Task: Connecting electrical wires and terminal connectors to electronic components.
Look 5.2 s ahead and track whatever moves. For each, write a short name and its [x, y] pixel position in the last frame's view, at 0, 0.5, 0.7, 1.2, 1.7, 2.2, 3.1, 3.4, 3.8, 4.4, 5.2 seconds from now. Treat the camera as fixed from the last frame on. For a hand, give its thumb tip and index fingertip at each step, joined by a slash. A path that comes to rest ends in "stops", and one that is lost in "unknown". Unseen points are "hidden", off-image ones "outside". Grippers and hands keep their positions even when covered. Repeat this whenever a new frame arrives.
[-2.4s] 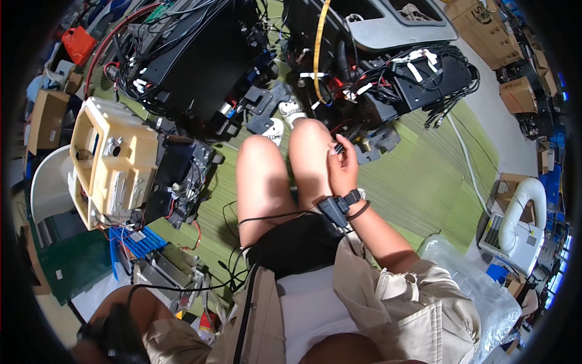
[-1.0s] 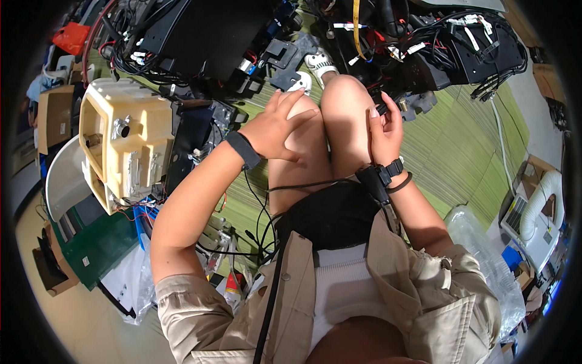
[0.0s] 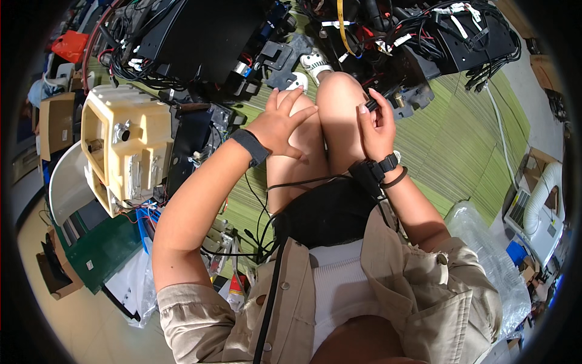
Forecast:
black screwdriver: [374, 104] [374, 103] [373, 104] [374, 104] [374, 103] [369, 102] [349, 81] [352, 82] [349, 78] [344, 78] [345, 86]
right hand: [360, 108]/[369, 92] [360, 108]/[369, 92] [360, 108]/[369, 92] [361, 107]/[369, 92] [360, 108]/[367, 95] [355, 109]/[359, 96] [345, 101]/[342, 89] [349, 96]/[346, 83] [351, 101]/[343, 87] [351, 103]/[347, 80] [343, 100]/[345, 83]

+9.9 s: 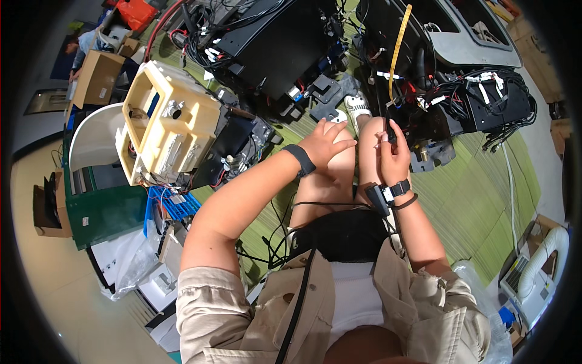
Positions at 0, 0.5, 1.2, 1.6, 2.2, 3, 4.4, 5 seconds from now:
black screwdriver: [389, 126] [387, 137] [384, 144] [378, 146] [451, 121] [476, 95] [449, 125] [447, 125]
left hand: [333, 182]/[355, 142] [335, 184]/[351, 142] [330, 179]/[330, 130] [328, 171]/[314, 129] [335, 116]/[326, 100] [402, 104]/[405, 97] [399, 109]/[401, 104] [398, 108]/[400, 104]
right hand: [384, 136]/[390, 122] [382, 140]/[387, 126] [381, 152]/[381, 139] [376, 158]/[376, 144] [447, 124]/[446, 114] [498, 113]/[492, 91] [447, 126]/[456, 119] [444, 126]/[451, 118]

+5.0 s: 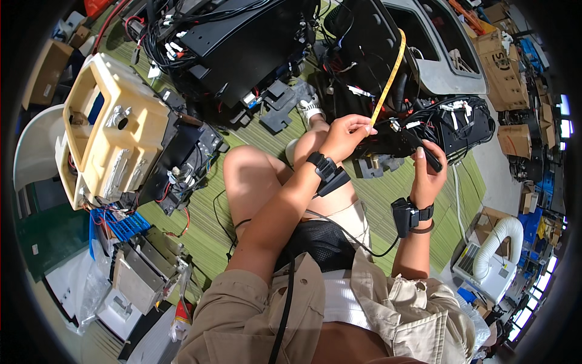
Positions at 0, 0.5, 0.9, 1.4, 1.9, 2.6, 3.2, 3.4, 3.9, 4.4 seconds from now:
black screwdriver: [421, 149] [404, 148] [405, 147] [414, 151] [421, 156] [414, 162] [398, 154] [397, 155] [402, 157] [401, 178]
yellow strip with wire leads: [390, 80] [395, 80] [395, 81] [394, 80] [387, 82] [378, 80] [375, 77] [381, 81] [386, 84] [381, 87]
black wire with white connector: hidden hidden hidden hidden [369, 130] [364, 123] [369, 125] [373, 129] [373, 133] [378, 145]
left hand: [369, 127]/[371, 122] [374, 127]/[376, 125] [374, 128]/[377, 122] [371, 127]/[374, 121] [365, 131]/[358, 127] [359, 121]/[360, 120] [365, 123]/[366, 124] [371, 127]/[370, 128] [372, 135]/[365, 123] [377, 148]/[380, 151]
right hand: [419, 151]/[424, 143] [403, 152]/[407, 142] [403, 151]/[408, 141] [408, 150]/[414, 141] [417, 159]/[424, 148] [411, 166]/[417, 156] [395, 156]/[401, 147] [391, 156]/[397, 147] [398, 156]/[402, 149] [397, 179]/[401, 173]

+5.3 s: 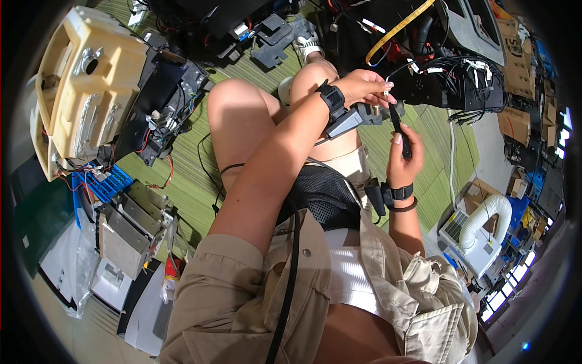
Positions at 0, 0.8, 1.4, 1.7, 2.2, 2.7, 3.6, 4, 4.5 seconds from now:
black screwdriver: [399, 130] [390, 130] [384, 129] [383, 131] [384, 130] [384, 132] [407, 112] [413, 109] [424, 108]
black wire with white connector: [387, 86] [386, 86] [386, 87] [385, 86] [386, 88] [387, 88] [378, 78] stops
left hand: [390, 84]/[387, 90] [391, 85]/[387, 90] [391, 85]/[387, 89] [391, 84]/[386, 88] [392, 86]/[388, 90] [392, 86]/[388, 90] [371, 63]/[371, 59] stops
right hand: [396, 136]/[402, 126] [375, 134]/[388, 121] [369, 136]/[381, 121] [370, 138]/[379, 123] [369, 136]/[380, 122] [372, 136]/[381, 125] [399, 111]/[405, 97] [406, 109]/[412, 98] [417, 110]/[429, 99]

